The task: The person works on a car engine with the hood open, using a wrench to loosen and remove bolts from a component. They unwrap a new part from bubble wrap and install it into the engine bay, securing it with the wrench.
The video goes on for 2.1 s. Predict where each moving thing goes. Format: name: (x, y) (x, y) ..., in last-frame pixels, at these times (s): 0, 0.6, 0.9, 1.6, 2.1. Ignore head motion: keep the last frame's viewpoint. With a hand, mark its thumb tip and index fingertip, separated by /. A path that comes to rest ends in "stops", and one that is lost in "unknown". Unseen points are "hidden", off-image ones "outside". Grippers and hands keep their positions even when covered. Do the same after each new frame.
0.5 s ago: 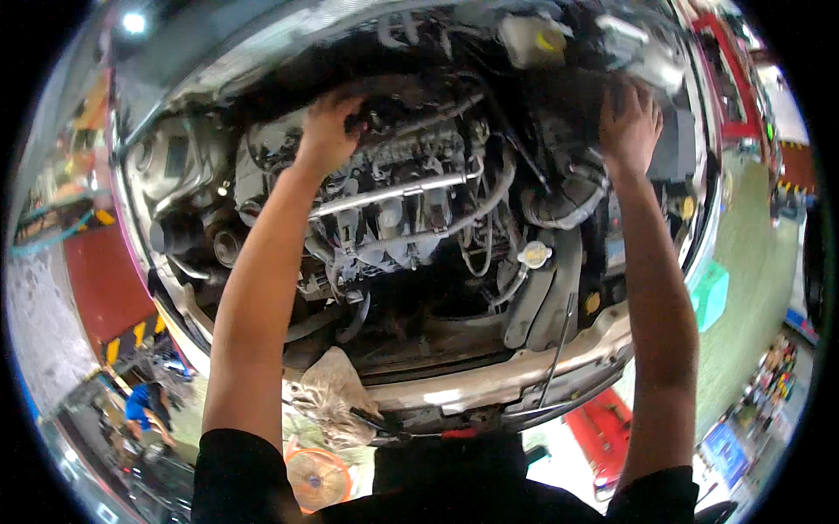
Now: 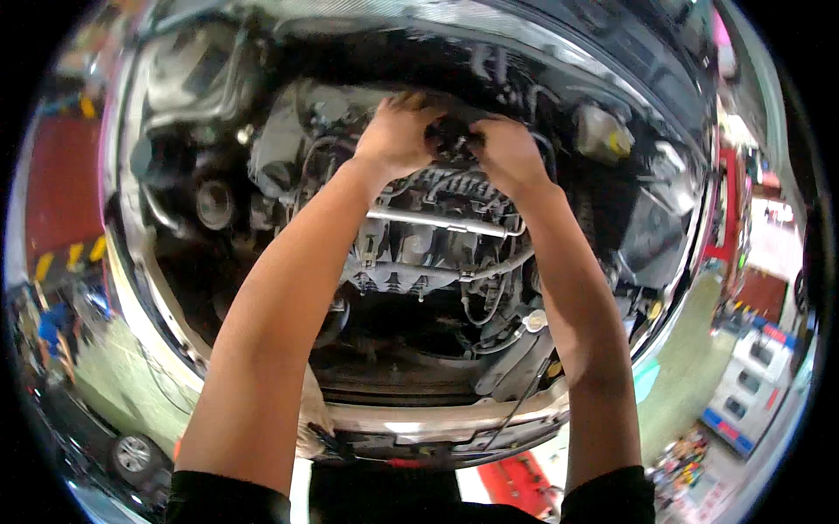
black ignition coil connector: (469, 141) (491, 140) (484, 140) (467, 142) (474, 145)
right hand: (477, 145)/(478, 132) (488, 144)/(484, 127) (482, 142)/(478, 126) (477, 141)/(474, 129) (511, 151)/(512, 146)

